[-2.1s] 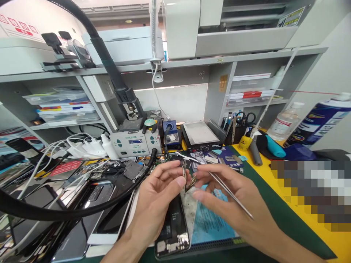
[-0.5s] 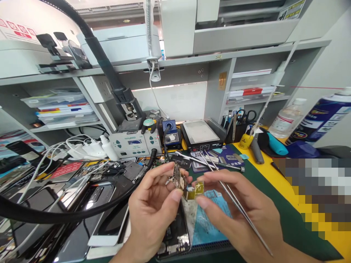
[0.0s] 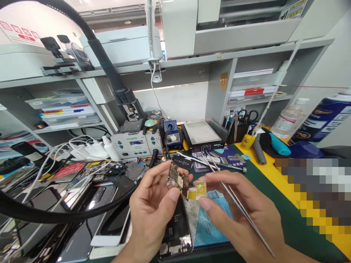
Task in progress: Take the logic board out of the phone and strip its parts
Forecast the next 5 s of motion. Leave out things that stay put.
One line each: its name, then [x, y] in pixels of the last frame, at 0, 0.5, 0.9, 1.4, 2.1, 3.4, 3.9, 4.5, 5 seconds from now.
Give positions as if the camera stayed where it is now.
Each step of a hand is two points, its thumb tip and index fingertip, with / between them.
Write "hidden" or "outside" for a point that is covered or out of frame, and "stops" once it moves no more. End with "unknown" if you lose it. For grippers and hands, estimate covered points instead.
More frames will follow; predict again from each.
phone logic board with yellow patch: [184, 185] [181, 182] [184, 183] [200, 191] [203, 193] [202, 209] [204, 215] stops
long metal tweezers: [236, 199] [229, 204] [235, 190] [239, 179] [239, 179] [246, 173] [234, 192] [237, 195] [236, 195]
left hand: [175, 187]/[171, 164] [169, 185]/[167, 162] [169, 185]/[171, 162] [189, 196]/[184, 165] [191, 202]/[192, 171] [194, 228]/[191, 195] [195, 231]/[195, 200] [197, 234]/[195, 199] [197, 234]/[197, 199]
right hand: [203, 198]/[206, 181] [200, 201]/[202, 182] [208, 185]/[203, 180] [215, 177]/[213, 174] [214, 181]/[213, 176] [240, 173]/[221, 161] [216, 198]/[213, 198] [218, 205]/[213, 206] [217, 206]/[212, 206]

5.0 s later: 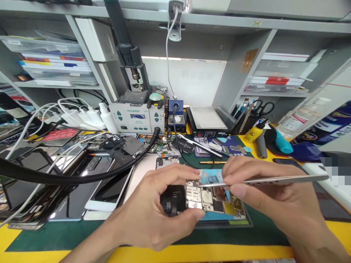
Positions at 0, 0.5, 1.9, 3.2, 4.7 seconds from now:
phone logic board with yellow patch: [212, 198] [213, 197] [213, 194] [208, 186] [208, 187]
long metal tweezers: [260, 181] [267, 184] [272, 188] [283, 184] [264, 173]
left hand: [202, 213]/[206, 179] [201, 213]/[206, 181] [199, 212]/[205, 176] [192, 205]/[200, 171] [191, 202]/[199, 172]
right hand: [231, 189]/[228, 189] [237, 193]/[235, 192] [240, 199]/[239, 191] [248, 181]/[246, 183] [244, 174]/[241, 172]

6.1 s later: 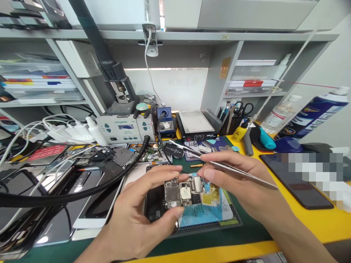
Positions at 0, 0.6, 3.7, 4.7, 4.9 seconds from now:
phone logic board with yellow patch: [190, 191] [177, 200] [136, 197] [150, 196] [149, 197]
long metal tweezers: [228, 167] [220, 175] [190, 195] [193, 201] [193, 201]
left hand: [176, 207]/[180, 177] [166, 198]/[177, 173] [147, 172]/[160, 190] [160, 174]/[181, 188] [160, 174]/[180, 189]
right hand: [204, 171]/[201, 160] [198, 181]/[194, 172] [190, 201]/[189, 200] [180, 204]/[181, 211] [180, 207]/[183, 212]

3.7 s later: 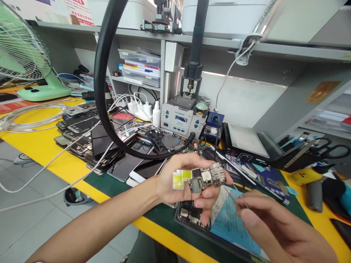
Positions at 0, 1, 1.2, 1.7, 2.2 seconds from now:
phone logic board with yellow patch: [200, 179] [206, 185] stops
long metal tweezers: [242, 207] [244, 214] stops
left hand: [213, 163]/[228, 184] [221, 171]/[241, 194] stops
right hand: [241, 212]/[239, 210] [228, 209]/[227, 216] [227, 211]/[227, 218] [228, 211]/[227, 218] [227, 206]/[230, 220]

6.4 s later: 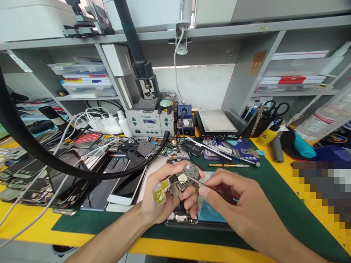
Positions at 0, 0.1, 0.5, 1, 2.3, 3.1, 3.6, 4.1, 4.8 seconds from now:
left hand: [185, 164]/[202, 176] [185, 164]/[202, 177] [185, 164]/[202, 177] [187, 165]/[206, 176] [186, 164]/[203, 171] [181, 161]/[199, 168] [180, 163]/[200, 171] [180, 162]/[201, 171] [179, 163]/[204, 175]

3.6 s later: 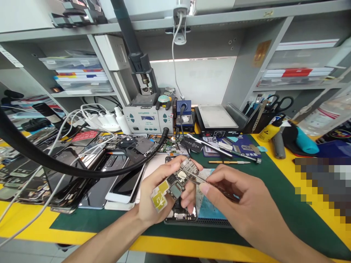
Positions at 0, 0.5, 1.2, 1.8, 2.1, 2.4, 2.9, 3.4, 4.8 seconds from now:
phone logic board with yellow patch: [175, 183] [175, 184] [175, 184] [175, 183] [182, 180] [190, 175] [194, 176] stops
long metal tweezers: [215, 187] [216, 187] [216, 187] [216, 187] [223, 185] [225, 179] [226, 179] [226, 182] [232, 180]
left hand: [178, 160]/[200, 169] [178, 160]/[201, 169] [178, 160]/[204, 173] [179, 159]/[203, 171] [176, 157]/[196, 152] [178, 159]/[188, 144] [181, 164]/[188, 146] [184, 163]/[193, 148] [182, 159]/[193, 142]

